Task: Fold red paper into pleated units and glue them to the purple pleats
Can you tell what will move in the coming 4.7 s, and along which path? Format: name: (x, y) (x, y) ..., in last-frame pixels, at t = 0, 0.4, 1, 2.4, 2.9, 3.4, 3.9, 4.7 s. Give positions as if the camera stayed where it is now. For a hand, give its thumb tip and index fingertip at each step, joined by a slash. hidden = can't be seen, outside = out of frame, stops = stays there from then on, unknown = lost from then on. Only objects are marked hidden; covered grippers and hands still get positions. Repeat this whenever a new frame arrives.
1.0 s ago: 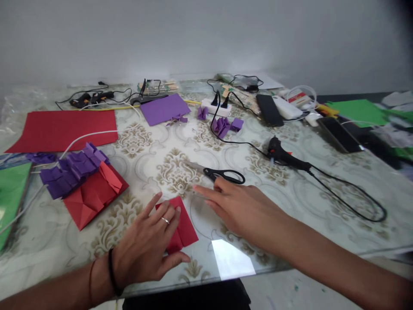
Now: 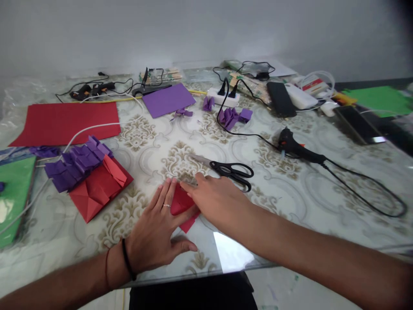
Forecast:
small folded red paper unit: (183, 205) (183, 205) (183, 205) (182, 197) (180, 187) (181, 191) (177, 192) (177, 193)
clear plastic ruler: (189, 182) (195, 192) (205, 206) (281, 186) stops
left hand: (199, 252)/(201, 203) (200, 255)/(201, 204) (197, 250)/(190, 200) (167, 194)/(157, 203) (151, 186)/(139, 197) (166, 186)/(158, 204) unknown
right hand: (199, 196)/(187, 186) (226, 212)/(205, 201) (218, 210)/(198, 217) (189, 192)/(195, 196) (204, 183)/(200, 170) (191, 179)/(203, 193) (182, 186)/(183, 188) (178, 206)/(179, 177)

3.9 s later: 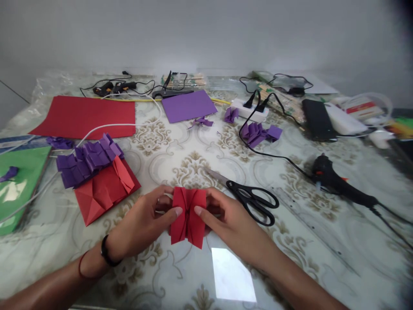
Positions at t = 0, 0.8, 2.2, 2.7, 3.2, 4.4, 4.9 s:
small folded red paper unit: (188, 215) (188, 214) (208, 184) stops
purple and red pleated paper assembly: (99, 176) (99, 176) (99, 176) (99, 176) (98, 179) (141, 212) (141, 220)
black glue gun with orange trigger: (337, 180) (337, 180) (337, 180) (330, 172) hidden (276, 189) (245, 168)
right hand: (194, 205)/(194, 207) (185, 227)/(189, 191) (247, 209)/(228, 198) (331, 176)/(326, 171) unknown

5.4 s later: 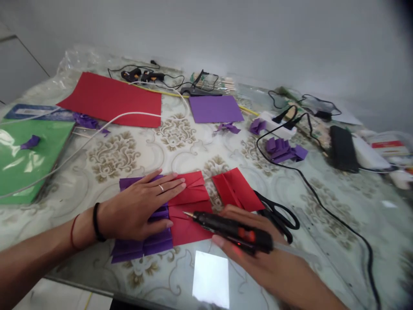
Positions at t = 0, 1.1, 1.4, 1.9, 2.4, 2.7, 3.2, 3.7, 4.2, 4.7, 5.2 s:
black glue gun with orange trigger: (235, 231) (214, 225) (221, 226) (224, 224) (229, 225) (235, 224) (253, 227) (250, 232) (209, 233) (214, 241) (222, 258)
left hand: (169, 222)/(191, 190) (170, 221)/(188, 190) (170, 221)/(190, 189) (172, 222)/(190, 189) (172, 222)/(190, 190) (172, 221)/(190, 190) (171, 223)/(190, 189) (170, 220)/(190, 190) (165, 214)/(186, 191) stops
right hand: (214, 236)/(210, 229) (205, 227)/(214, 239) (213, 230)/(220, 241) (210, 224)/(216, 234) (215, 223)/(220, 235) (221, 222)/(229, 234) (238, 226)/(249, 239) (226, 229)/(238, 243) (203, 234)/(209, 244) (208, 242)/(213, 250) (216, 260)/(225, 271)

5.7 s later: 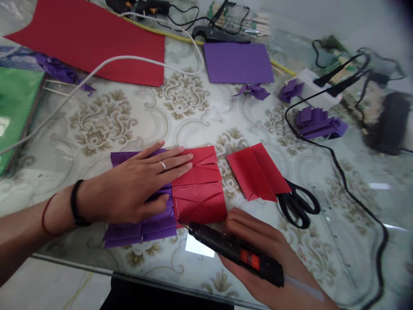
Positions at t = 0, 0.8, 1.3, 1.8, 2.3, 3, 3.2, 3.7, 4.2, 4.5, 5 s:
black glue gun with orange trigger: (237, 252) (251, 256) (249, 255) (274, 254) (294, 252) (285, 222) (285, 224) (297, 253) (292, 253) (230, 220) (230, 221)
right hand: (221, 247)/(229, 257) (233, 249)/(246, 262) (230, 248)/(244, 260) (246, 243)/(262, 260) (260, 240)/(278, 258) (247, 212)/(255, 222) (247, 214)/(261, 228) (261, 239)/(271, 252) (247, 238)/(256, 244) (217, 218)/(225, 228) (218, 218)/(228, 233)

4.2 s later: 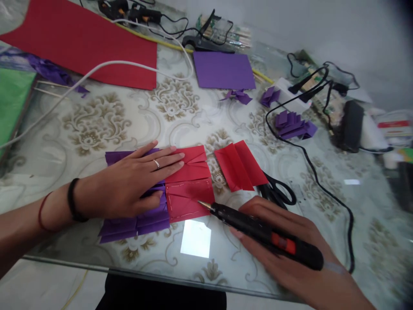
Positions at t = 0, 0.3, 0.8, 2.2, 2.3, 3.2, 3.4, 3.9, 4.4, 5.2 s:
black glue gun with orange trigger: (268, 235) (216, 211) (216, 212) (231, 247) (225, 247) (251, 215) (256, 212) (262, 218) (262, 221) (274, 227)
right hand: (233, 226)/(240, 231) (207, 210)/(213, 219) (207, 211)/(216, 223) (224, 240)/(226, 250) (219, 239)/(223, 251) (233, 210)/(245, 223) (237, 209)/(248, 217) (239, 216)/(245, 220) (240, 216)/(251, 228) (243, 220)/(251, 230)

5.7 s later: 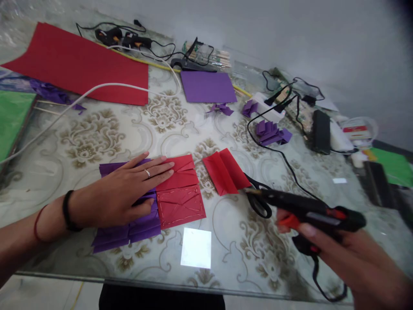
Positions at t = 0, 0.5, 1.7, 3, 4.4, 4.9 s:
small folded red paper unit: (225, 171) (225, 171) (205, 200) (177, 204) (182, 210) (182, 207)
purple and red pleated paper assembly: (156, 199) (156, 199) (156, 199) (156, 199) (152, 192) (154, 189)
black glue gun with orange trigger: (313, 215) (325, 197) (308, 191) stops
left hand: (151, 198)/(177, 174) (151, 198)/(176, 173) (152, 198)/(175, 175) (149, 198)/(177, 171) (158, 205)/(181, 203) (158, 200)/(190, 197)
right hand: (284, 217)/(279, 218) (327, 193)/(329, 204) (225, 202)/(214, 203) (189, 208)/(184, 218) (206, 216)/(196, 217) (206, 212)/(195, 215)

